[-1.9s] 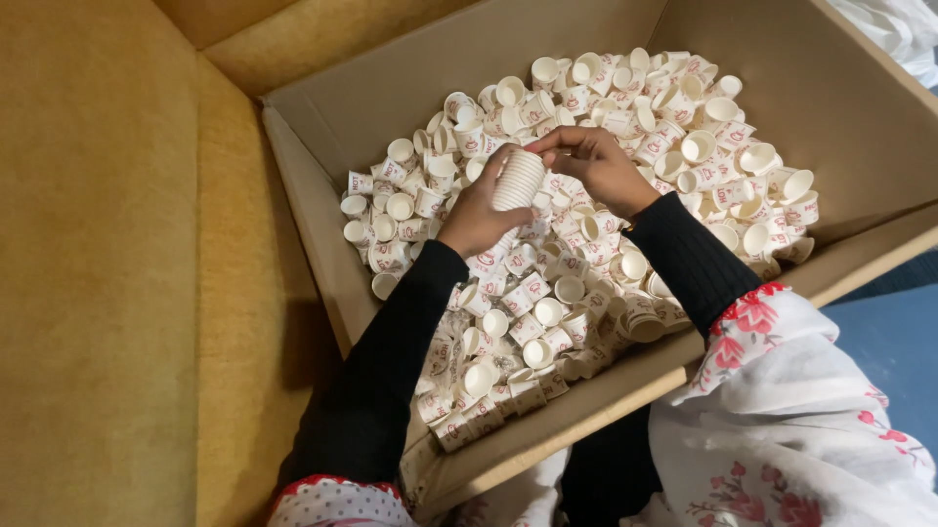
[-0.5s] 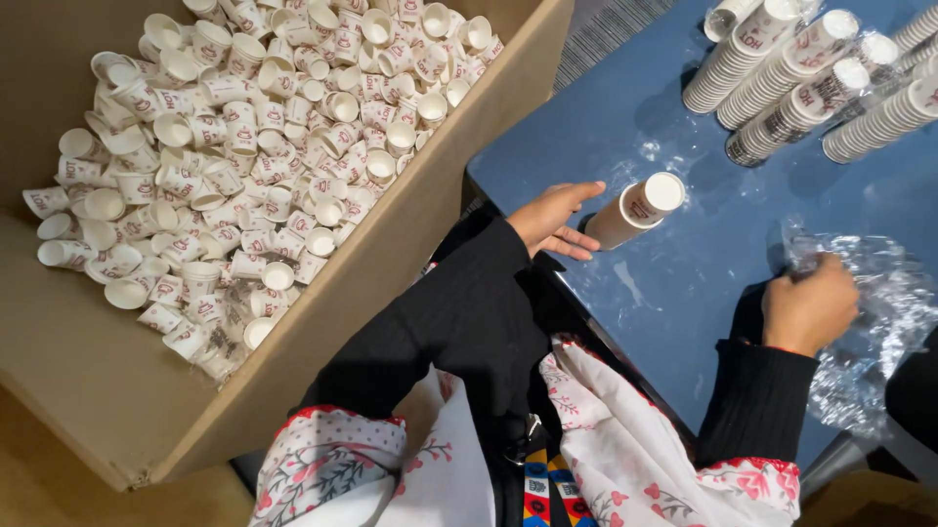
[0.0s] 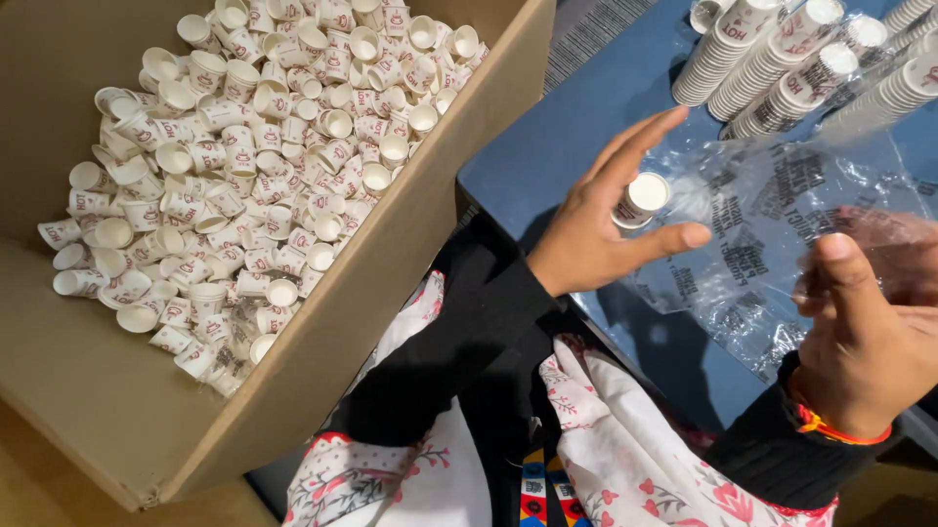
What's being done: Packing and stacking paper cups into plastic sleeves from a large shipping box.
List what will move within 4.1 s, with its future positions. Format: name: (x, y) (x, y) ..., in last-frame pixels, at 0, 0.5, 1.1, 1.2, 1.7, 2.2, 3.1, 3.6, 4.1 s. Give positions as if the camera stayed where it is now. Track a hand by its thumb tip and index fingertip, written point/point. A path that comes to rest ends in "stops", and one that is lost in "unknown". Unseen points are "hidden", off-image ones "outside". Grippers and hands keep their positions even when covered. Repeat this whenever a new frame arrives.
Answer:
stack of paper cups: (638, 205) (638, 205) (638, 205) (638, 205) (638, 205) (638, 205) (638, 205) (638, 205) (580, 253)
clear printed plastic sleeve: (777, 212) (756, 252) (593, 224) (594, 228) (697, 211) (780, 335) (761, 164) (702, 213) (571, 260)
clear printed plastic sleeve: hidden (843, 171) (754, 228) stops
left hand: (694, 224)/(674, 117) (727, 203)/(769, 172) (595, 162)/(589, 148) (583, 154)/(574, 148) (560, 209)/(561, 190) (622, 228)/(615, 206) (609, 195)/(610, 188) (591, 223)/(591, 219) (575, 209)/(579, 212)
right hand: (841, 243)/(859, 241) (885, 223)/(916, 212) (604, 283)/(632, 244) (625, 266)/(637, 247) (818, 231)/(786, 236) (680, 208)/(645, 185) (667, 208)/(676, 191) (644, 238)/(657, 211) (631, 237)/(632, 228)

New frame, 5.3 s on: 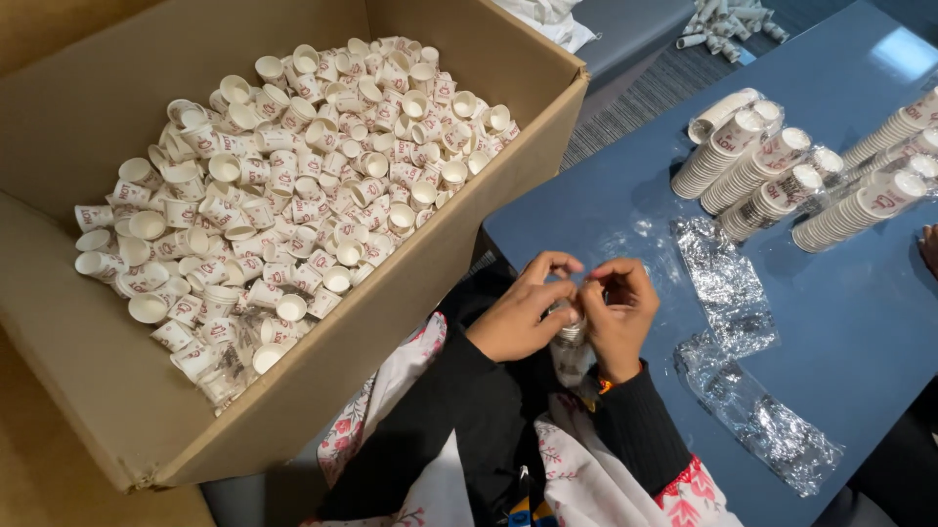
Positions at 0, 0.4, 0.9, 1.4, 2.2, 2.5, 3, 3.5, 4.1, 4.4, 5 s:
stack of paper cups: (572, 325) (556, 295) (565, 283) (699, 226) (580, 182) hidden hidden hidden hidden hidden hidden
clear printed plastic sleeve: (572, 334) (552, 290) (566, 284) (701, 227) (580, 182) hidden hidden hidden hidden hidden hidden
stack of paper cups: hidden hidden hidden hidden hidden hidden (294, 168) (245, 154) (266, 174) (250, 163) (254, 149)
left hand: (573, 316)/(576, 309) (546, 264)/(550, 254) (560, 254)/(546, 232) (449, 306)/(451, 269) (284, 201)/(276, 184) (279, 175)/(268, 155) (314, 194)/(236, 113) (251, 147)/(247, 130) (287, 158)/(284, 152) (276, 151)/(261, 148) (264, 144)/(245, 137)
right hand: (590, 278)/(600, 273) (546, 311)/(560, 283) (564, 324)/(596, 276) (709, 210)/(752, 190) (409, 161)/(403, 151) (430, 191)/(419, 184) (281, 164)/(257, 143) (267, 105)/(248, 119) (282, 172)/(241, 125) (383, 245)/(376, 249) (294, 128)/(289, 126)

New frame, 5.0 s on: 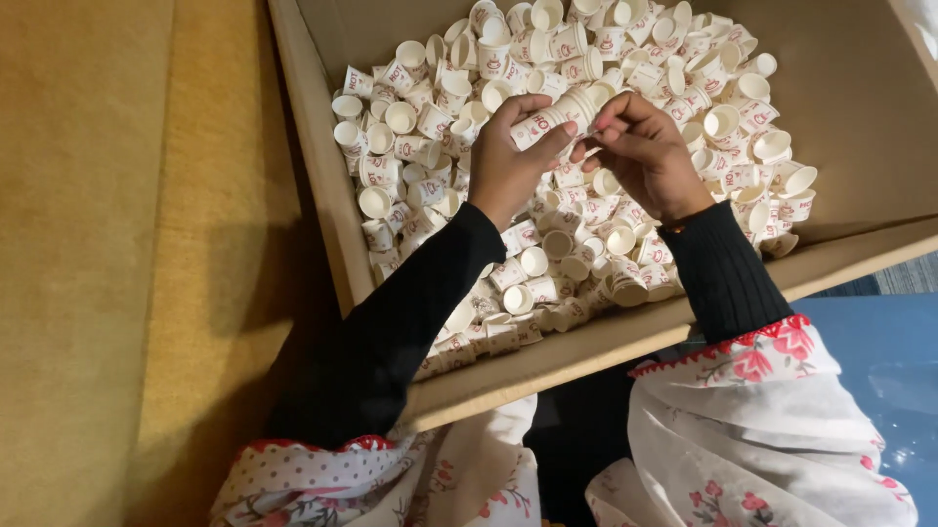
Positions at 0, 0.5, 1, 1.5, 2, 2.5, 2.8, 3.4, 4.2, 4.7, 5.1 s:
stack of paper cups: (551, 123) (578, 183) (594, 160) (611, 134) (583, 139) (556, 113) (519, 97) (553, 71) (533, 80) (553, 81) (570, 91)
left hand: (569, 127)/(546, 103) (578, 173)/(549, 142) (436, 173)/(442, 135) (504, 179)/(486, 154) (556, 197)/(543, 109) (557, 151)/(571, 78) (536, 122)/(515, 56) (573, 98)/(559, 19) (538, 102)/(536, 36) (571, 101)/(558, 27) (567, 117)/(577, 44)
right hand: (610, 126)/(608, 122) (573, 162)/(570, 138) (586, 212)/(599, 164) (581, 163)/(602, 116) (581, 158)/(593, 116) (593, 76)/(589, 76) (529, 98)/(526, 78) (601, 22)/(577, 42) (574, 61)/(577, 64) (580, 82)/(566, 73) (538, 126)/(537, 111)

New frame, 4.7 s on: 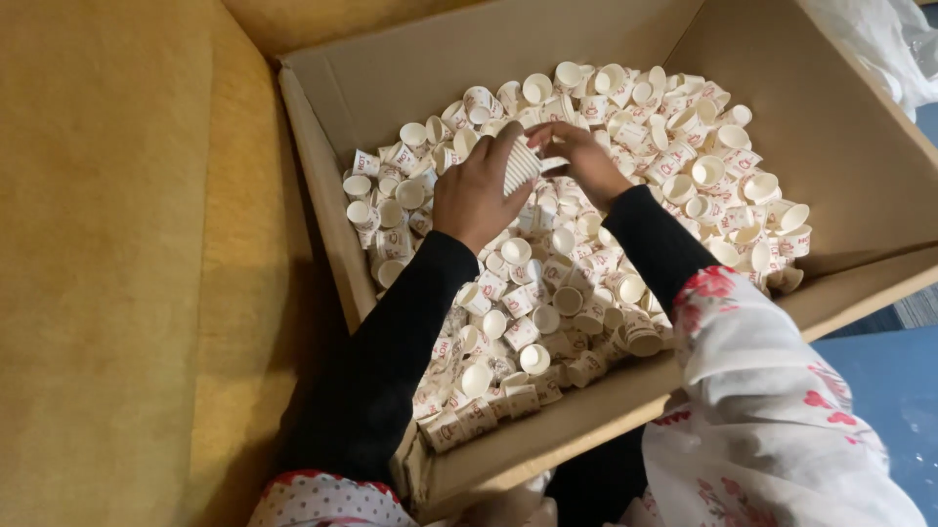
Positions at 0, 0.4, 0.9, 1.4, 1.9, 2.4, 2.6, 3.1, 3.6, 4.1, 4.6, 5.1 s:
stack of paper cups: (516, 165) (533, 172) (533, 163) (517, 175) (532, 188) (527, 179) (522, 178) (524, 182) (525, 188) (535, 201) (528, 182) (523, 173)
left hand: (535, 181)/(513, 120) (535, 194)/(533, 132) (530, 197)/(522, 123) (538, 206)/(518, 142) (546, 219)/(536, 150) (539, 210)/(526, 141) (545, 207)/(520, 121) (545, 211)/(527, 126) (543, 222)/(532, 146) (538, 236)/(538, 165) (531, 211)/(519, 147) (527, 202)/(515, 137)
right hand: (545, 155)/(531, 147) (515, 188)/(513, 174) (588, 173)/(567, 168) (581, 201)/(560, 191) (508, 274)/(502, 267) (601, 143)/(605, 129) (583, 144)/(597, 119) (555, 171)/(545, 177) (562, 152)/(563, 110) (552, 165)/(539, 124) (523, 338)/(483, 304) (566, 190)/(558, 162)

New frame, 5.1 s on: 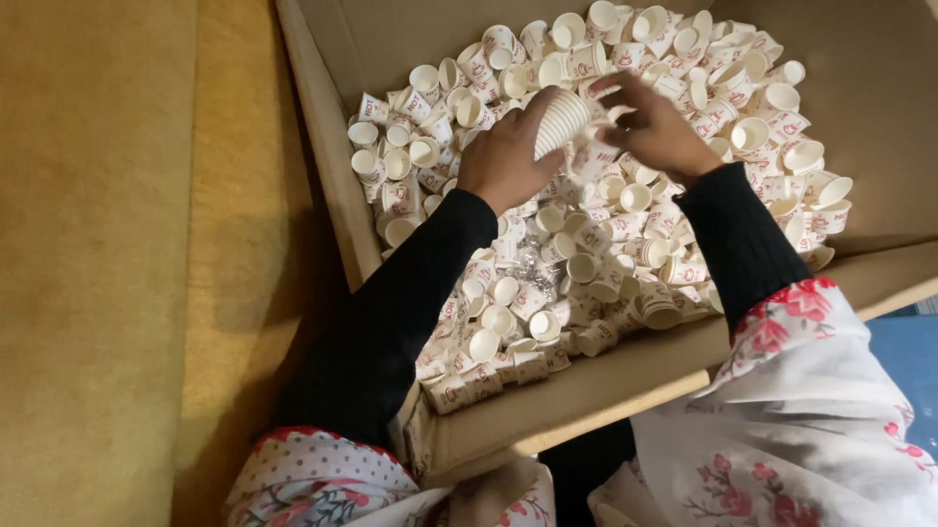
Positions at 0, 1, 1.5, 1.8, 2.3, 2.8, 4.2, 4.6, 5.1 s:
stack of paper cups: (557, 126) (542, 120) (552, 114) (557, 130) (519, 122) (502, 124) (540, 173) (538, 171) (518, 144)
clear printed plastic sleeve: (535, 271) (535, 271) (538, 248) (549, 230) (589, 166) (559, 189) (571, 220) (557, 212) (565, 180)
left hand: (559, 157)/(550, 85) (564, 148)/(547, 63) (574, 138)/(553, 50) (584, 148)/(574, 54) (549, 115)/(517, 30) (526, 108)/(495, 41) (561, 189)/(572, 108) (556, 182)/(564, 111) (536, 143)/(532, 86)
right hand: (600, 146)/(592, 116) (553, 221)/(537, 215) (558, 259)/(529, 244) (547, 287)/(527, 272) (596, 132)/(581, 111) (559, 127)/(548, 93) (574, 98)/(572, 132) (574, 114)/(566, 120) (597, 99)/(599, 96)

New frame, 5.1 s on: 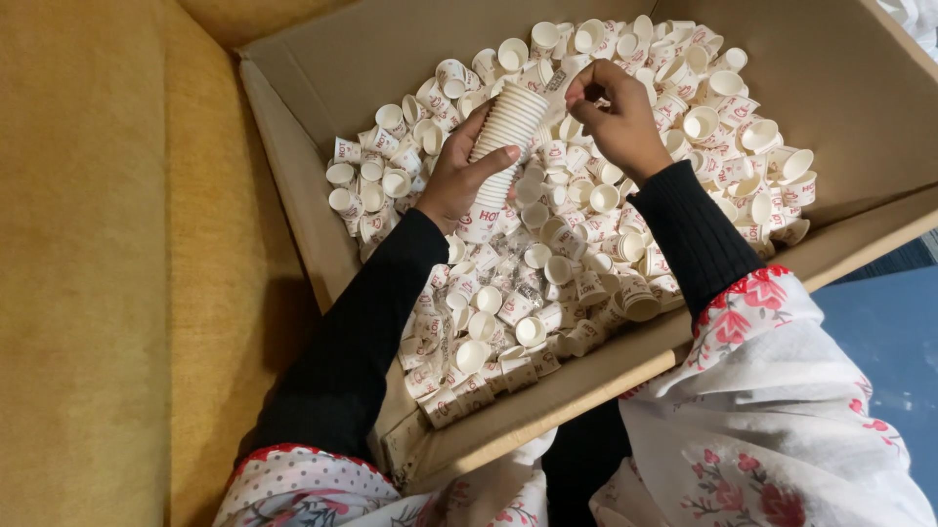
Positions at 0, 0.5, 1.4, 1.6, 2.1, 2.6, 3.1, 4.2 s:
stack of paper cups: (500, 154) (513, 153) (506, 152) (570, 77) (590, 70) (563, 88) (520, 107) (515, 132)
clear printed plastic sleeve: (539, 183) (542, 195) (506, 239) (497, 199) (494, 207) (511, 228) (507, 226) (508, 216)
left hand: (515, 151)/(508, 98) (527, 150)/(533, 120) (478, 116)/(494, 107) (470, 111)/(482, 94) (470, 131)/(489, 119) (518, 161)/(514, 99) (513, 160)/(503, 117) (496, 152)/(504, 131)
right hand: (571, 103)/(573, 101) (564, 130)/(561, 128) (501, 189)/(550, 71) (546, 126)/(624, 22) (574, 106)/(669, 4) (532, 137)/(640, 16) (517, 149)/(544, 78) (506, 175)/(501, 173)

